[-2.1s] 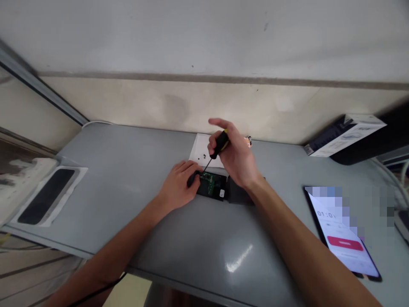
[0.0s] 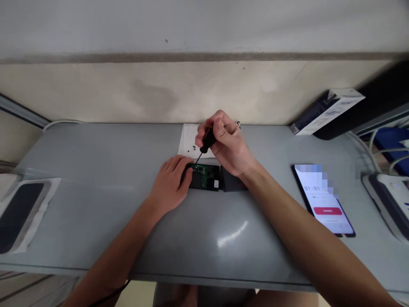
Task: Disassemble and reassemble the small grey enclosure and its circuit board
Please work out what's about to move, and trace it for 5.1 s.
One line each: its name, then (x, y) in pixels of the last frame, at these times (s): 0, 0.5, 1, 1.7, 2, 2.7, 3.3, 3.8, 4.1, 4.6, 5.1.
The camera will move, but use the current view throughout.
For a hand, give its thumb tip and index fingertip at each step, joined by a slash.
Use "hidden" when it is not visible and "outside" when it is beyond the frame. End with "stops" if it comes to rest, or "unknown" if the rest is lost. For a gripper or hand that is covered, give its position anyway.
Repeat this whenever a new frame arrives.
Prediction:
black and yellow screwdriver: (206, 144) (205, 144) (202, 142) (268, 101) (254, 172) (245, 179) (235, 143) (224, 144) (229, 142) (230, 149) (228, 152)
enclosure base with green circuit board: (206, 177) (206, 177) (205, 178) (205, 178) (204, 179) (193, 181) (202, 179) (211, 177) stops
grey enclosure cover: (238, 181) (238, 181) (238, 181) (238, 181) (242, 179) (211, 182) (211, 181) (212, 172) stops
left hand: (188, 169)/(194, 164) (189, 169)/(194, 165) (188, 168)/(194, 165) (190, 172)/(194, 167) (196, 193)/(198, 164) (196, 198)/(197, 156) (199, 194)/(199, 170) (195, 165)/(196, 175) (192, 161)/(197, 164) (186, 168)/(189, 161) (190, 175)/(194, 173)
right hand: (212, 119)/(210, 131) (216, 108)/(207, 131) (213, 109)/(199, 127) (233, 106)/(224, 107) (243, 191)/(235, 165) (215, 198)/(209, 175) (261, 121)/(242, 138) (238, 129)/(229, 141) (247, 126)/(233, 139) (246, 127)/(235, 143) (242, 131)/(233, 145)

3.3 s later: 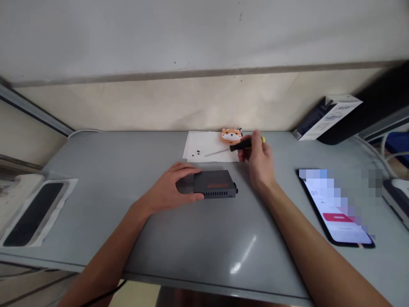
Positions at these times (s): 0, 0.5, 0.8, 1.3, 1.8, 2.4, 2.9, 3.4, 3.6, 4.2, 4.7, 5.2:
black and yellow screwdriver: (236, 147) (227, 148) (231, 146) (232, 152) (230, 155) (232, 155) (232, 155) (231, 155) (230, 155) (226, 148) (228, 150) (249, 153)
enclosure base with green circuit board: (206, 181) (214, 178) (214, 177) (214, 178) (214, 178) (215, 178) (215, 178) (215, 178) (215, 178) (214, 178) (207, 181) (212, 182)
grey enclosure cover: (215, 183) (215, 173) (214, 171) (214, 172) (215, 172) (215, 173) (215, 172) (215, 173) (215, 173) (215, 171) (208, 175) (212, 177)
left hand: (202, 196)/(203, 173) (198, 166)/(200, 178) (196, 162)/(201, 166) (190, 168)/(193, 162) (194, 175)/(198, 174) (195, 175)/(200, 174) (195, 174)/(198, 175) (196, 174)/(199, 172) (196, 174)/(199, 172) (194, 176)/(199, 177) (187, 177)/(190, 177) (208, 178)/(214, 178)
right hand: (260, 125)/(243, 142) (239, 133)/(231, 145) (247, 130)/(235, 143) (246, 131)/(236, 146) (242, 134)/(235, 148) (245, 133)/(237, 148) (247, 130)/(237, 147) (248, 129)/(238, 146) (247, 130)/(237, 148) (238, 132)/(230, 144) (242, 133)/(232, 145) (262, 133)/(258, 144)

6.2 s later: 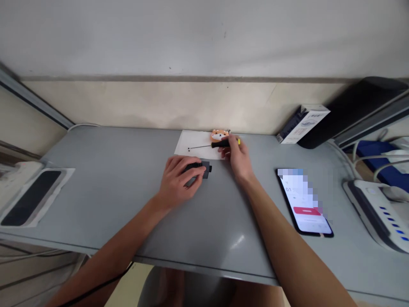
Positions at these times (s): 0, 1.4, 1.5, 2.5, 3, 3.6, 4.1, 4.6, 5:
black and yellow screwdriver: (217, 144) (226, 144) (227, 144) (222, 152) (222, 152) (223, 151) (211, 148) (233, 147) (240, 152)
enclosure base with green circuit board: (199, 173) (204, 182) (205, 183) hidden hidden hidden hidden hidden hidden
grey enclosure cover: (197, 168) (204, 182) (205, 183) (206, 173) (206, 172) (206, 173) (196, 171) (195, 171) (199, 171)
small black screw: hidden (187, 149) (187, 149) (187, 149) (187, 149) (187, 149) (187, 149) (203, 153) hidden
left hand: (199, 170)/(204, 172) (195, 201)/(198, 170) (193, 199)/(198, 175) (183, 164)/(190, 162) (193, 175)/(195, 165) (194, 174)/(193, 170) (181, 171)/(184, 166) (184, 163)/(191, 158) (204, 171)/(208, 163)
right hand: (231, 130)/(224, 141) (240, 132)/(232, 140) (242, 132)/(233, 140) (233, 137)/(227, 145) (233, 138)/(227, 145) (235, 135)/(228, 144) (219, 137)/(215, 145) (247, 134)/(244, 142) (252, 138)/(251, 143)

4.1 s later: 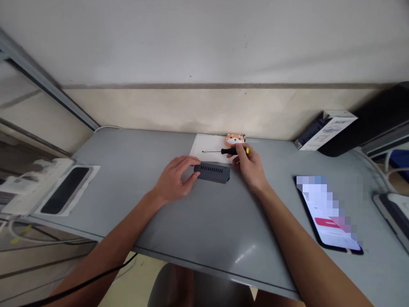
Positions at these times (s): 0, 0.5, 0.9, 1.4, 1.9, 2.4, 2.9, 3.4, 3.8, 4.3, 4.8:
black and yellow screwdriver: (227, 151) (249, 150) (256, 155) (253, 154) (252, 155) (251, 155) (252, 155) (253, 155) (252, 155) (259, 152) (257, 155)
small black screw: (203, 152) (219, 155) hidden hidden hidden hidden hidden hidden hidden hidden hidden
left hand: (198, 171)/(200, 167) (202, 164)/(208, 159) (220, 173)/(224, 165) (226, 174)/(228, 164) (226, 173)/(227, 167) (227, 173)/(227, 166) (224, 174)/(223, 164) (227, 175)/(226, 167) (225, 174)/(226, 167) stops
right hand: (236, 140)/(231, 148) (265, 138)/(261, 146) (269, 142)/(268, 147) (265, 141)/(264, 147) (264, 141)/(263, 146) (265, 142)/(261, 146) (263, 141)/(263, 146) (264, 142)/(264, 146) (265, 142)/(264, 145) (274, 143)/(273, 146) (274, 140)/(269, 147)

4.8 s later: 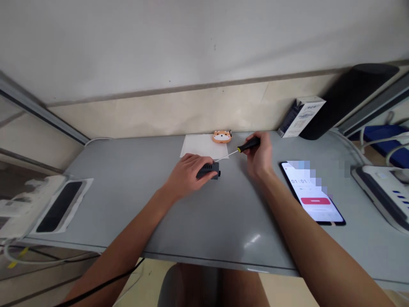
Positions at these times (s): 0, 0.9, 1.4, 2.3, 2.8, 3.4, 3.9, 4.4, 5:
black and yellow screwdriver: (242, 148) (248, 148) (239, 146) (251, 144) (262, 137) (230, 178) (229, 177) (211, 193) (231, 172)
left hand: (215, 171)/(212, 166) (216, 171)/(215, 167) (219, 173)/(217, 167) (217, 173)/(218, 168) (196, 170)/(194, 164) (195, 166)/(198, 167) (195, 170)/(198, 166) (193, 170)/(197, 168) (195, 173)/(201, 175)
right hand: (255, 133)/(251, 140) (261, 124)/(255, 141) (250, 127)/(251, 128) (270, 113)/(257, 137) (298, 108)/(278, 132) (216, 169)/(231, 183) (216, 170)/(229, 183) (200, 185)/(209, 197) (226, 158)/(238, 169)

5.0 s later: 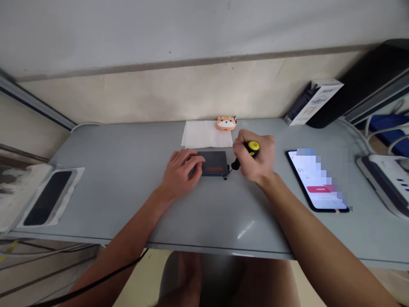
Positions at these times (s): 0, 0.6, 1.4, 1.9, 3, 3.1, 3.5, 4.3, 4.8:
black and yellow screwdriver: (240, 159) (245, 154) (246, 145) (247, 143) (242, 147) (244, 149) (229, 166) (248, 142) (252, 138)
grey enclosure cover: (212, 164) (211, 163) (209, 163) (209, 165) (205, 174) stops
left hand: (197, 162)/(203, 164) (218, 177)/(214, 179) (195, 142)/(194, 143) (199, 168)/(197, 156) (202, 155)/(211, 158) (202, 155)/(210, 158) (201, 156)/(210, 158) (216, 163)/(217, 168) (190, 143)/(192, 146)
right hand: (236, 144)/(249, 156) (251, 127)/(254, 146) (256, 122)/(254, 140) (260, 122)/(256, 137) (249, 126)/(253, 140) (248, 128)/(252, 142) (223, 146)/(232, 159) (258, 118)/(258, 131) (264, 119)/(261, 128)

